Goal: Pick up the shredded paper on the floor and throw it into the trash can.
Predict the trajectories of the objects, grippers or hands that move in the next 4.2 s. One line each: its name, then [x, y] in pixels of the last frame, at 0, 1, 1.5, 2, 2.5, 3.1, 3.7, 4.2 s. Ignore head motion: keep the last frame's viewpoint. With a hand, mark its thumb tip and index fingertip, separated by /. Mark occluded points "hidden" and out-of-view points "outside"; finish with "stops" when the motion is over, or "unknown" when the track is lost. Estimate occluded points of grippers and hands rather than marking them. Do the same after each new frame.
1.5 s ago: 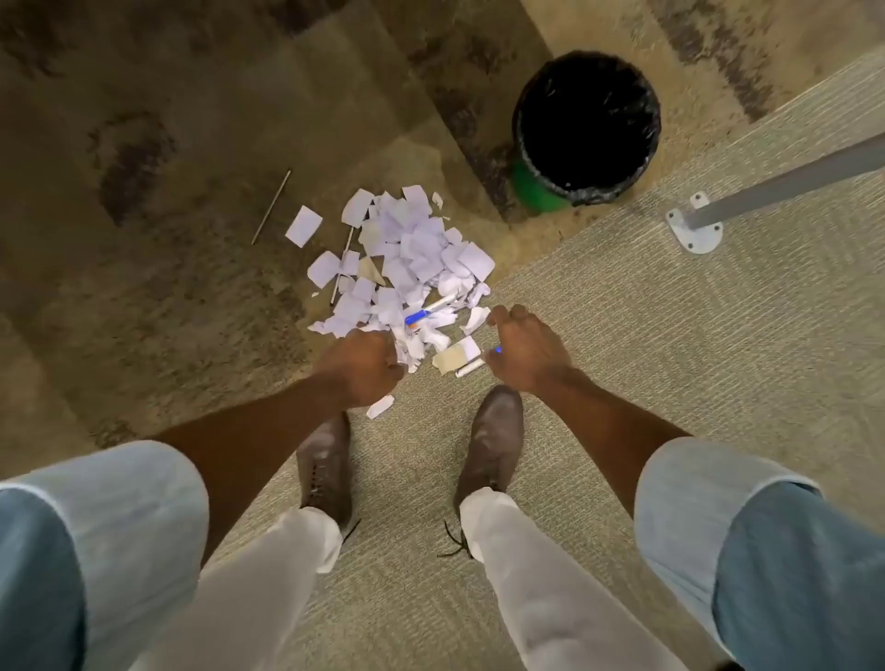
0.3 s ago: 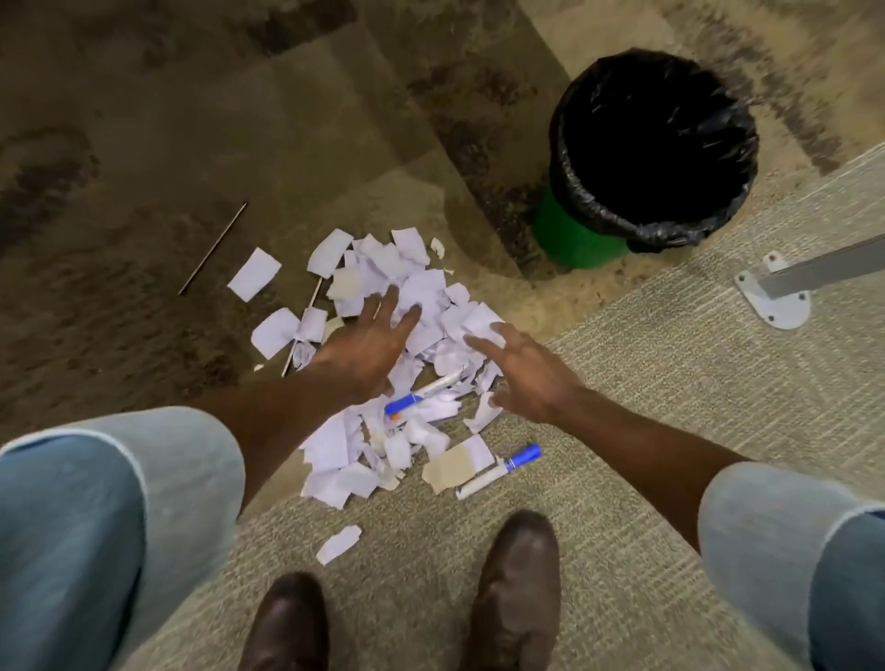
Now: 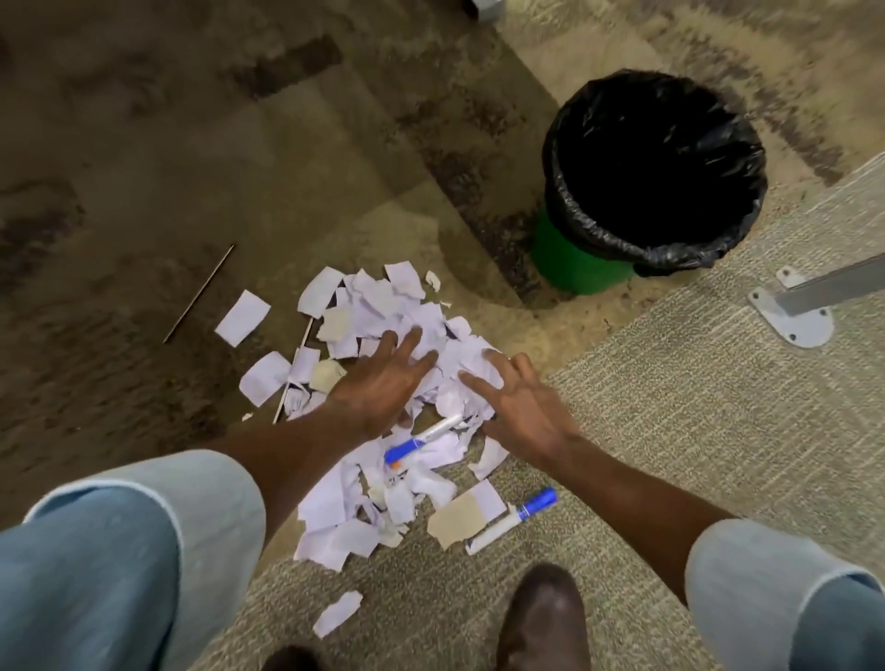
handful of white paper scraps: [391, 336] [413, 319] [483, 182] [646, 113] hidden hidden hidden hidden
handful of white paper scraps: [477, 365] [478, 344] [539, 276] [652, 194] hidden hidden hidden hidden
handful of white paper scraps: hidden hidden hidden hidden hidden [376, 323] [414, 327] [603, 103]
handful of white paper scraps: hidden hidden hidden hidden [462, 378] [432, 368] [468, 366] [663, 153]
left hand: [404, 411]/[436, 343] [405, 333]/[408, 322] [461, 210]/[464, 180] [620, 146]/[606, 115] [450, 246]/[449, 228] [374, 392]/[414, 326] [391, 332]/[413, 329] [581, 108]/[585, 91]
right hand: [484, 425]/[464, 368] [499, 369]/[479, 353] [539, 278]/[532, 273] [698, 181]/[704, 153] [500, 296]/[509, 272] [417, 410]/[422, 353] [494, 357]/[463, 340] [670, 139]/[673, 113]

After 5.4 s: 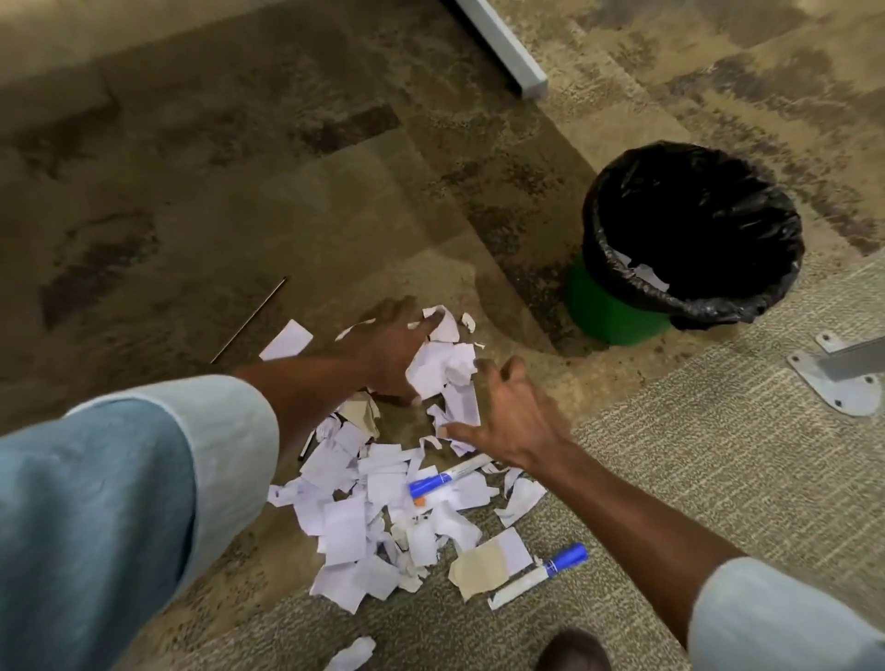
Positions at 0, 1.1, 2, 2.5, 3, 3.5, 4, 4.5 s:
handful of white paper scraps: [431, 360] [447, 321] [698, 192] hidden hidden hidden hidden hidden
handful of white paper scraps: [460, 408] [482, 407] [737, 226] hidden hidden hidden hidden hidden
handful of white paper scraps: hidden hidden [460, 351] [460, 351] [459, 351] [457, 374] [445, 398] [465, 356]
handful of white paper scraps: hidden hidden [521, 491] [521, 491] [521, 491] [495, 486] [491, 499] [487, 484]
left hand: [421, 400]/[434, 308] [431, 335]/[429, 308] [662, 219]/[669, 188] [584, 243]/[577, 237] [455, 437]/[473, 340] [450, 427]/[461, 389] [434, 415]/[450, 405] [470, 368]/[469, 360]
right hand: [440, 428]/[483, 361] [494, 407]/[477, 397] [737, 236]/[735, 215] [624, 271]/[627, 255] [467, 499]/[523, 439] [463, 489]/[499, 461] [471, 502]/[490, 482] [508, 491]/[499, 477]

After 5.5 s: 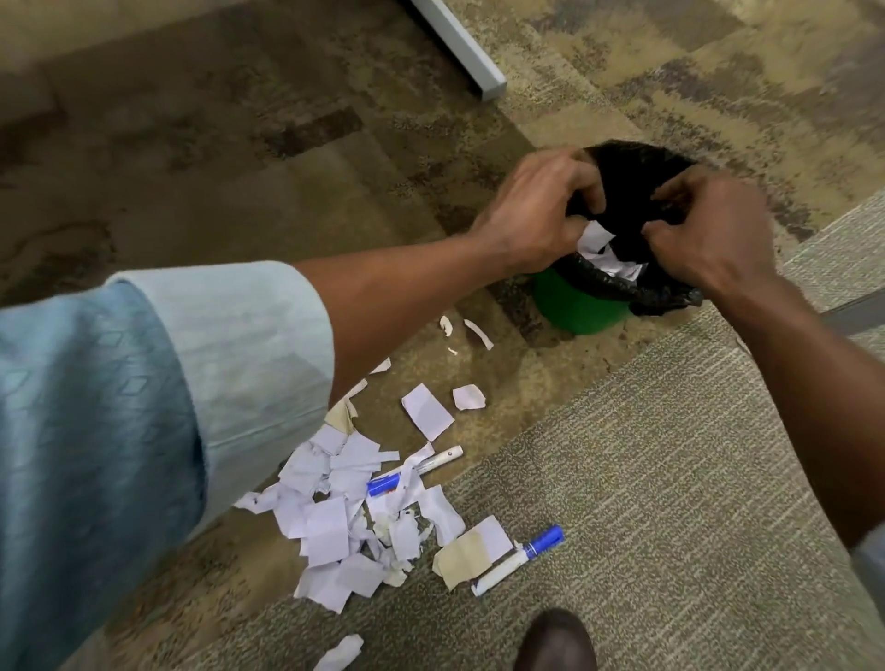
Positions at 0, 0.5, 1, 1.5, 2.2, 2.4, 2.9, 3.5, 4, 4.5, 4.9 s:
small bunch of white paper scraps: [434, 410] [434, 410] [421, 405] [421, 414] [618, 266] hidden hidden hidden hidden hidden hidden
tiny paper shreds: [467, 332] [467, 332] [467, 332] [467, 332] [467, 332] [467, 332] [447, 327] [448, 338] [455, 343] [638, 180] hidden
left hand: [572, 216]/[593, 209] [381, 414]/[398, 344] [366, 420]/[396, 355] [366, 424]/[397, 359] [376, 427]/[398, 359] [373, 421]/[397, 359] [366, 416]/[394, 358] [370, 417]/[396, 358] [372, 418]/[398, 357] [365, 428]/[392, 366] [358, 428]/[391, 367]
right hand: [656, 226]/[661, 199] [448, 392]/[464, 363] [419, 426]/[435, 390] [444, 417]/[441, 411] [650, 219]/[672, 189] [562, 221]/[555, 212] [464, 348]/[461, 314] [451, 343]/[443, 348] [457, 345]/[452, 346] [636, 152]/[625, 143] [596, 208]/[593, 206]

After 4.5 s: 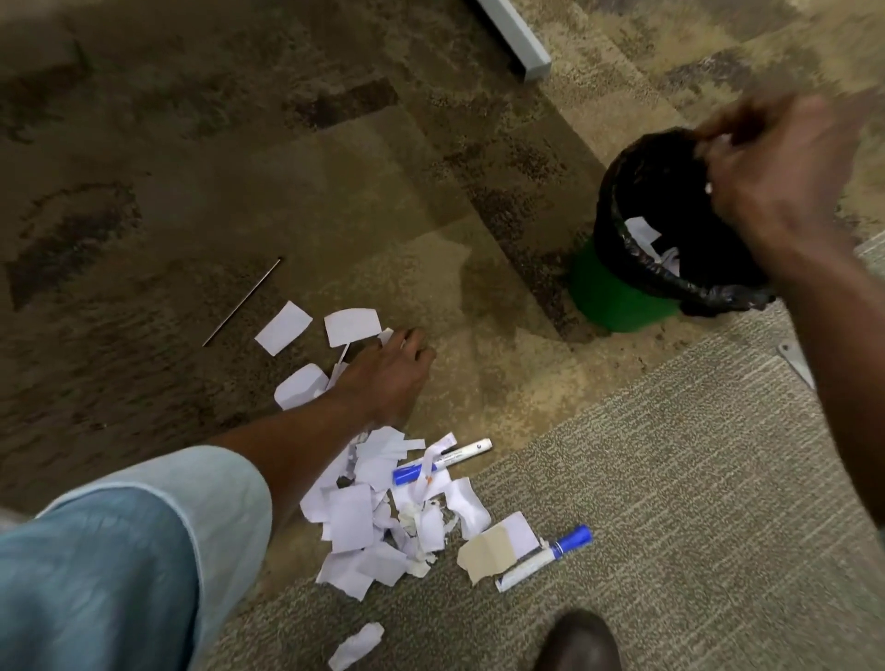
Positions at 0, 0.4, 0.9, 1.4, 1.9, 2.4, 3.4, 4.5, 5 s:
handful of white paper scraps: hidden [376, 457] [383, 464] [401, 465] [416, 434] [568, 286] [665, 232] hidden hidden
handful of white paper scraps: hidden [450, 514] [423, 510] [414, 523] [447, 491] [603, 348] [677, 259] hidden hidden
tiny paper shreds: hidden hidden hidden hidden hidden hidden [583, 347] [528, 330] [526, 339]
left hand: [392, 413]/[422, 352] [387, 414]/[422, 353] [389, 513]/[412, 409] [376, 481]/[412, 440] [411, 426]/[425, 415] [553, 288]/[559, 268] [663, 193]/[654, 185] [434, 418]/[456, 341] [436, 412]/[461, 339]
right hand: [717, 139]/[703, 128] [671, 197]/[665, 195] [397, 529]/[444, 459] [415, 533]/[410, 490] [448, 501]/[445, 482] [592, 359]/[605, 334] [737, 235]/[757, 209] [559, 338]/[528, 308] [541, 333]/[534, 324]

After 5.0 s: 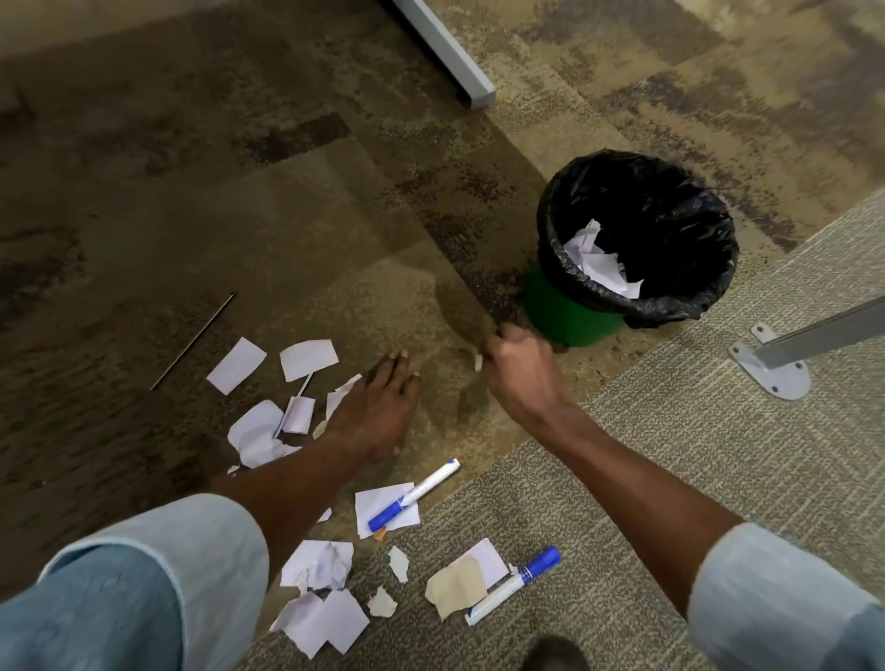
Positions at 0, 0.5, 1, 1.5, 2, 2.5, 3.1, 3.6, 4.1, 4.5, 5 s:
thin striped pen: [292, 407] [292, 407] [292, 407] [292, 407] [323, 418] [323, 403] [470, 376] [390, 476] stops
tiny paper shreds: [480, 361] [608, 201] hidden hidden hidden hidden hidden hidden hidden hidden hidden
handful of white paper scraps: hidden hidden [248, 455] [248, 455] [276, 458] [268, 435] [412, 381] [456, 427] [490, 323] [649, 183] hidden
beige and white paper scraps: [338, 438] [338, 438] [338, 438] [338, 438] [329, 449] [370, 411] [508, 396] [534, 438] [569, 340] [679, 203] hidden
left hand: [397, 441]/[418, 365] [391, 440]/[414, 369] [380, 403]/[390, 355] [291, 496]/[268, 410] [295, 494]/[290, 453] [287, 443]/[290, 415] [419, 397]/[429, 372] [447, 434]/[453, 426] [488, 332]/[478, 341] [648, 203]/[617, 195] [617, 248]/[611, 193]
right hand: [493, 354]/[487, 346] [623, 198]/[615, 183] [499, 236]/[490, 231] [353, 444]/[350, 384] [346, 433]/[323, 417] [385, 413]/[373, 392] [512, 408]/[507, 381] [547, 451]/[542, 430] [571, 363]/[582, 336] [669, 232]/[687, 214] [658, 229]/[654, 216]

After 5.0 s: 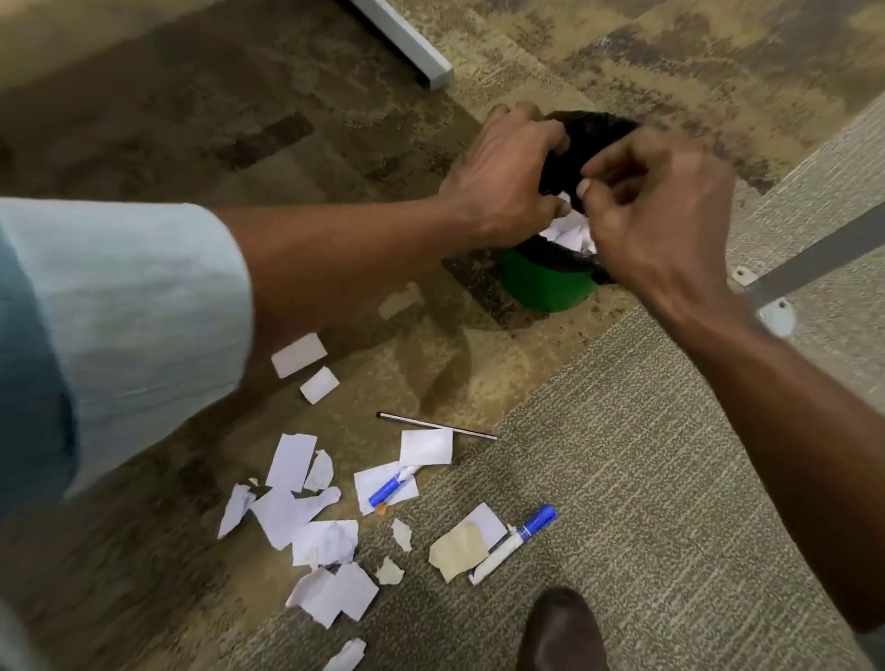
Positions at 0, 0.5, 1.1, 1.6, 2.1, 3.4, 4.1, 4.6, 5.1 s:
handful of white paper scraps: [311, 470] [311, 470] [298, 468] [296, 465] [301, 465] [309, 471] [311, 467] [315, 475] [305, 409]
handful of white paper scraps: [426, 447] [406, 454] [413, 456] [359, 459] [363, 477] [400, 530] [407, 505] [403, 508] [442, 437]
left hand: [565, 205]/[555, 152] [302, 443]/[297, 403] [303, 556]/[318, 481] [301, 519]/[312, 477] [319, 503]/[297, 436] [320, 481]/[309, 471] [306, 494]/[308, 496] [305, 483]/[297, 463] [312, 427]/[306, 416]
right hand: [596, 181]/[592, 168] [401, 468]/[391, 426] [415, 453]/[406, 451] [369, 472]/[355, 461] [369, 484]/[372, 471] [410, 546]/[411, 539] [399, 528]/[406, 505] [389, 518]/[399, 508] [414, 448]/[431, 439]

